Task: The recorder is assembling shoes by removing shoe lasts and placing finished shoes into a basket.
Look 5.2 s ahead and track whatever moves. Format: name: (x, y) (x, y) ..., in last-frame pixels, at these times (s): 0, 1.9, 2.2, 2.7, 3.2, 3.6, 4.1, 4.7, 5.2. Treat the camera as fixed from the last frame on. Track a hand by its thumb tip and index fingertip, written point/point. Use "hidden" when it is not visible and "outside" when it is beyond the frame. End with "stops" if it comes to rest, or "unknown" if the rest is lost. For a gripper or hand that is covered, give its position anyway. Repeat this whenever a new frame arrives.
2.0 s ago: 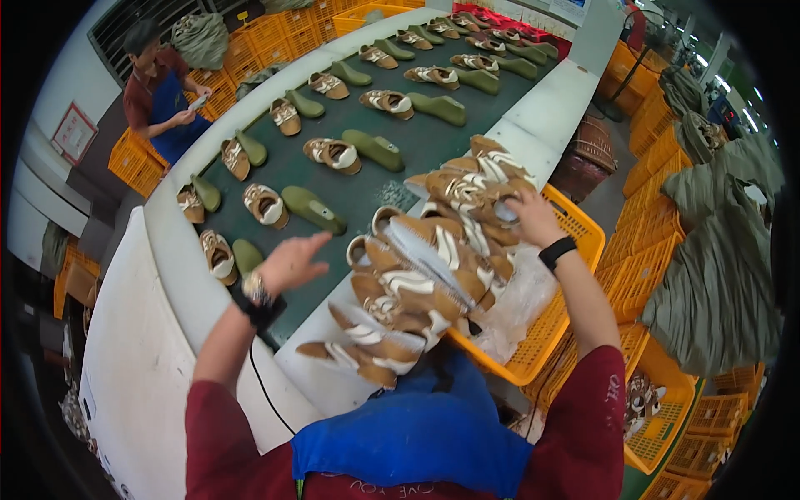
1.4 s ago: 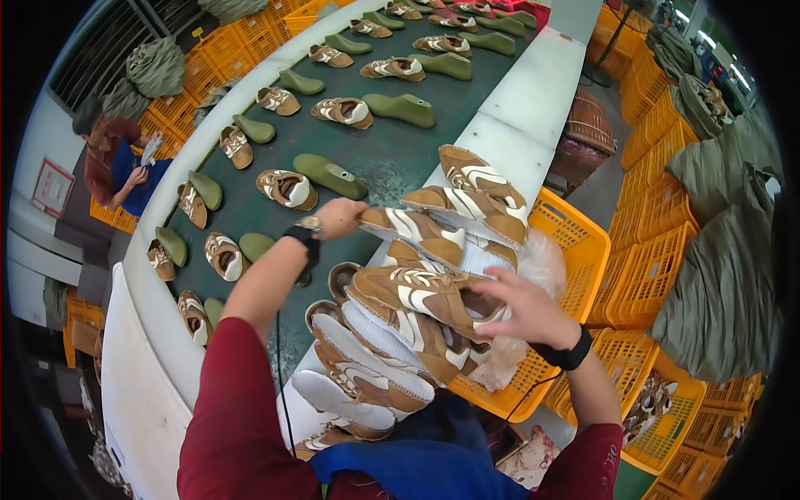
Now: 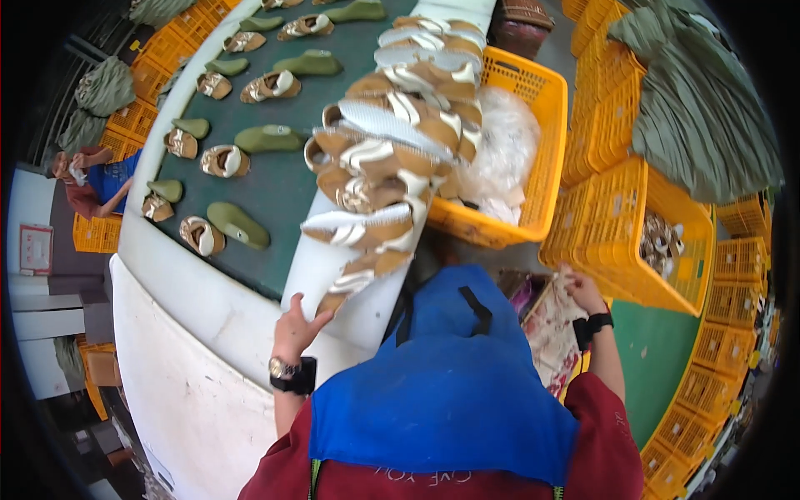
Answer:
bunch of brown and white sneakers: (659, 244) (659, 244) (659, 244) (659, 244) (659, 244) (623, 259) (619, 254) (628, 259) (622, 254)
stool with red floral cushion: (554, 335) (521, 365) (520, 367) (552, 379) stops
left hand: (327, 313)/(296, 292) (594, 292)/(608, 280) (575, 269)/(585, 256) (637, 232)/(648, 225) (650, 225)/(647, 216) (616, 241)/(606, 220) (601, 229)/(587, 223) (630, 234)/(619, 238) (629, 225)/(619, 234)
right hand: (565, 286)/(565, 276) (530, 398)/(523, 401) (524, 401)/(526, 408) (588, 358)/(583, 360) (682, 266)/(679, 264) (634, 276)/(623, 287) (648, 263)/(642, 272) (644, 269)/(631, 273) (638, 256)/(625, 264)

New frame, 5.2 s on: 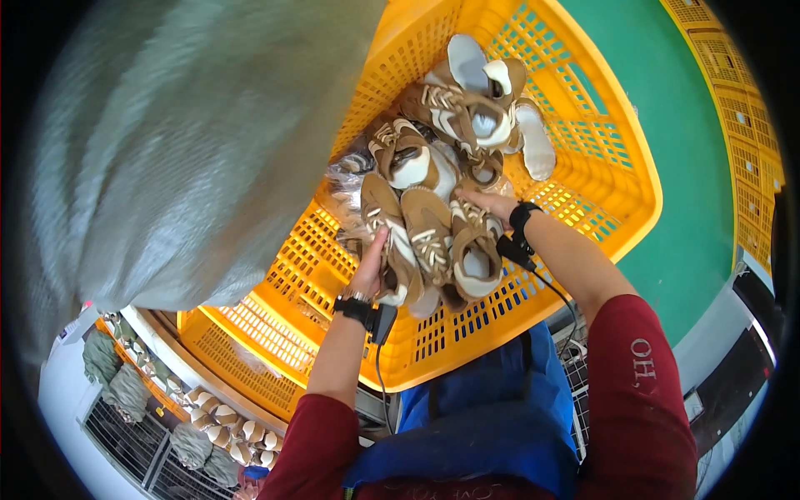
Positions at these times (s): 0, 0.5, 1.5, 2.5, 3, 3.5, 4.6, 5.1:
bunch of brown and white sneakers: (431, 240) (403, 382) outside (329, 476) (327, 468) (340, 477) outside hidden
left hand: (383, 228)/(399, 227) (305, 334)/(354, 322) outside (351, 498)/(356, 481) (344, 485)/(343, 483) (380, 471)/(372, 474) (328, 437)/(314, 420) (375, 302)/(383, 261)
right hand: (459, 194)/(459, 211) (493, 288)/(463, 277) outside (290, 467)/(294, 464) (285, 459)/(287, 458) (272, 485)/(268, 478) (478, 319)/(478, 307) (492, 342)/(493, 335)

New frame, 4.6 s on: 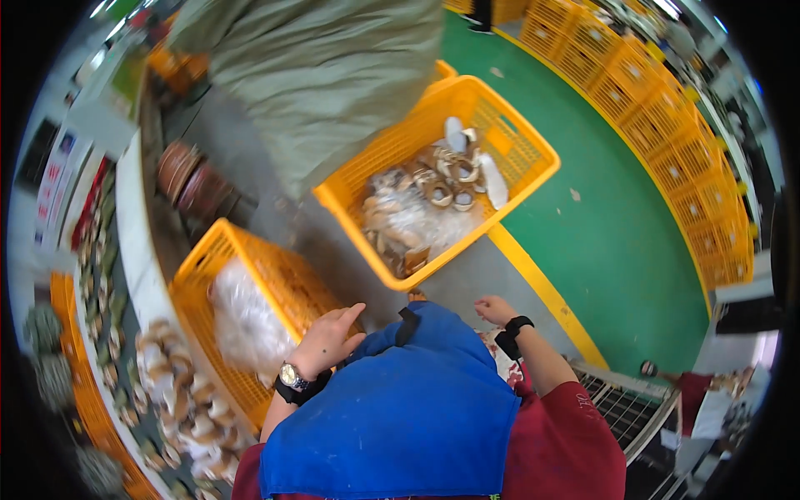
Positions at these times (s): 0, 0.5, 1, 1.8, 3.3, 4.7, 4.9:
bunch of brown and white sneakers: (450, 169) (450, 169) (450, 169) (452, 167) (445, 177) (510, 140) (514, 71)
left hand: (363, 337)/(360, 305) (412, 255)/(418, 235) (422, 256)/(420, 252) (416, 169)/(411, 195) (441, 159)/(435, 161) (479, 120)/(465, 108) (468, 71)/(438, 36)
right hand: (476, 308)/(475, 306) (489, 335)/(488, 336) (500, 163)/(503, 162) (483, 174)/(479, 170) (470, 204)/(463, 208) (522, 155)/(501, 162) (529, 155)/(510, 171)

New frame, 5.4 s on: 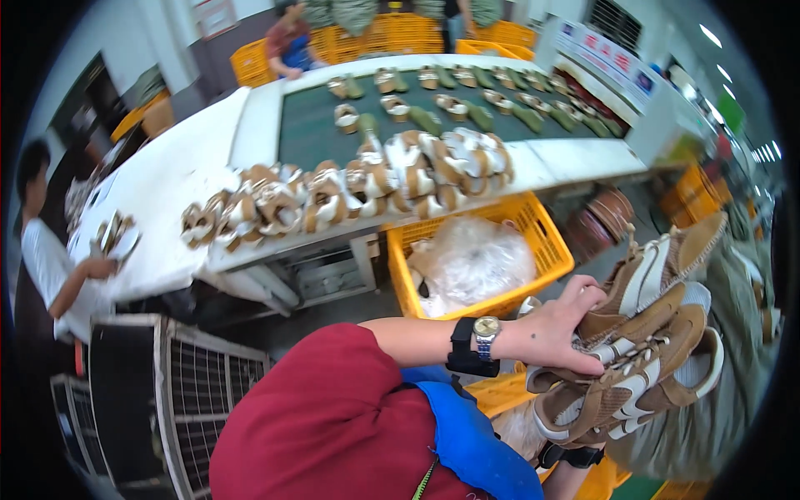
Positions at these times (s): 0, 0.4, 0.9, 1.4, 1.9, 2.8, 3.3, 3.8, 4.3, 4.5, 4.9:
bunch of brown and white sneakers: (638, 344) (497, 130) (357, 158) (343, 168) (322, 169) (332, 157) (326, 152) (336, 150) (340, 146) stops
left hand: (590, 373)/(601, 298) (418, 160)/(381, 115) (315, 161)/(302, 163) (294, 191)/(293, 178) (273, 182)/(289, 157) (312, 158)/(306, 147) (287, 153)/(294, 132) (304, 189)/(325, 154) (306, 179)/(328, 143) (303, 176)/(322, 136) (303, 177)/(320, 141)
right hand: (575, 389)/(546, 391) (516, 180)/(486, 200) (367, 119)/(363, 137) (362, 160)/(361, 144) (363, 169)/(362, 143) (367, 155)/(365, 131) (384, 146)/(376, 125) (425, 256)/(425, 263) (401, 238)/(407, 235) (399, 223)/(395, 230) (399, 234)/(388, 241)

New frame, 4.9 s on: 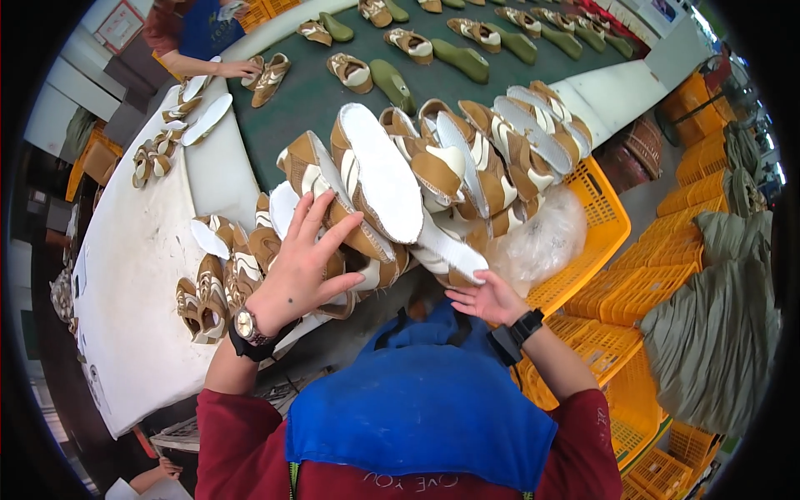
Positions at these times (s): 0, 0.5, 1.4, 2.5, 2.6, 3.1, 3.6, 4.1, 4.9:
bunch of brown and white sneakers: (369, 185) (369, 187) (355, 194) stops
brown sneaker with white sole: (448, 254) (575, 215) hidden hidden hidden hidden hidden hidden hidden
pair of brown and white sneakers: hidden hidden hidden (445, 59) (447, 52) (530, 121) (566, 82) (520, 119) (526, 122)
brown and white sneaker: hidden hidden (278, 283) (272, 276) (271, 275) (236, 276) (271, 249) (284, 240) (286, 238)
left hand: (353, 278)/(358, 217) (357, 275)/(351, 210) (296, 263)/(259, 213) (290, 287)/(245, 252) (290, 285)/(245, 251) (234, 273)/(196, 255) (253, 234)/(230, 227) (281, 256)/(257, 237) (237, 222)/(223, 225)
right hand: (476, 273)/(458, 274) (606, 286)/(600, 251) (471, 77)/(459, 63) (456, 31)/(457, 31) (468, 18)/(467, 19) (559, 143)/(562, 144) (578, 113)/(567, 108) (542, 127)/(553, 132) (581, 319)/(577, 327)

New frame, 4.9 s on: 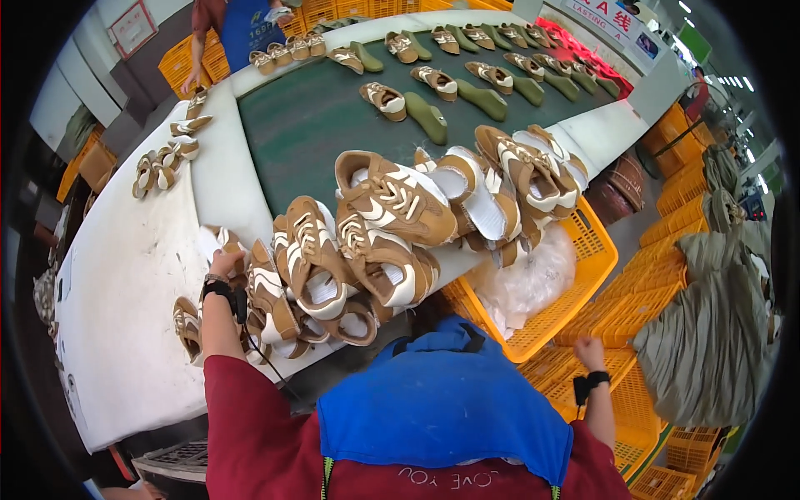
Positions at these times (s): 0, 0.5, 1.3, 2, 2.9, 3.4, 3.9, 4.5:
brown and white sneaker: (221, 247) (245, 315) (256, 304) stops
pair of brown and white sneakers: (189, 329) (189, 329) (161, 311) (233, 318) hidden hidden hidden hidden
brown and white sneaker: hidden hidden hidden hidden (586, 438) (586, 438) (578, 433) (619, 425)
left hand: (241, 247)/(224, 249) (260, 353)/(250, 328) (169, 338)/(158, 329) (238, 331)/(217, 314) (565, 376)/(584, 352) (591, 406)/(603, 401) (578, 400)/(585, 395) (584, 404)/(594, 397)
right hand: (580, 342)/(576, 349) (511, 349)/(510, 351) (508, 347)/(511, 350) (502, 378)/(502, 382) (523, 429)/(518, 428) (623, 438)/(621, 438) (564, 440)/(569, 443) (617, 431)/(614, 426)

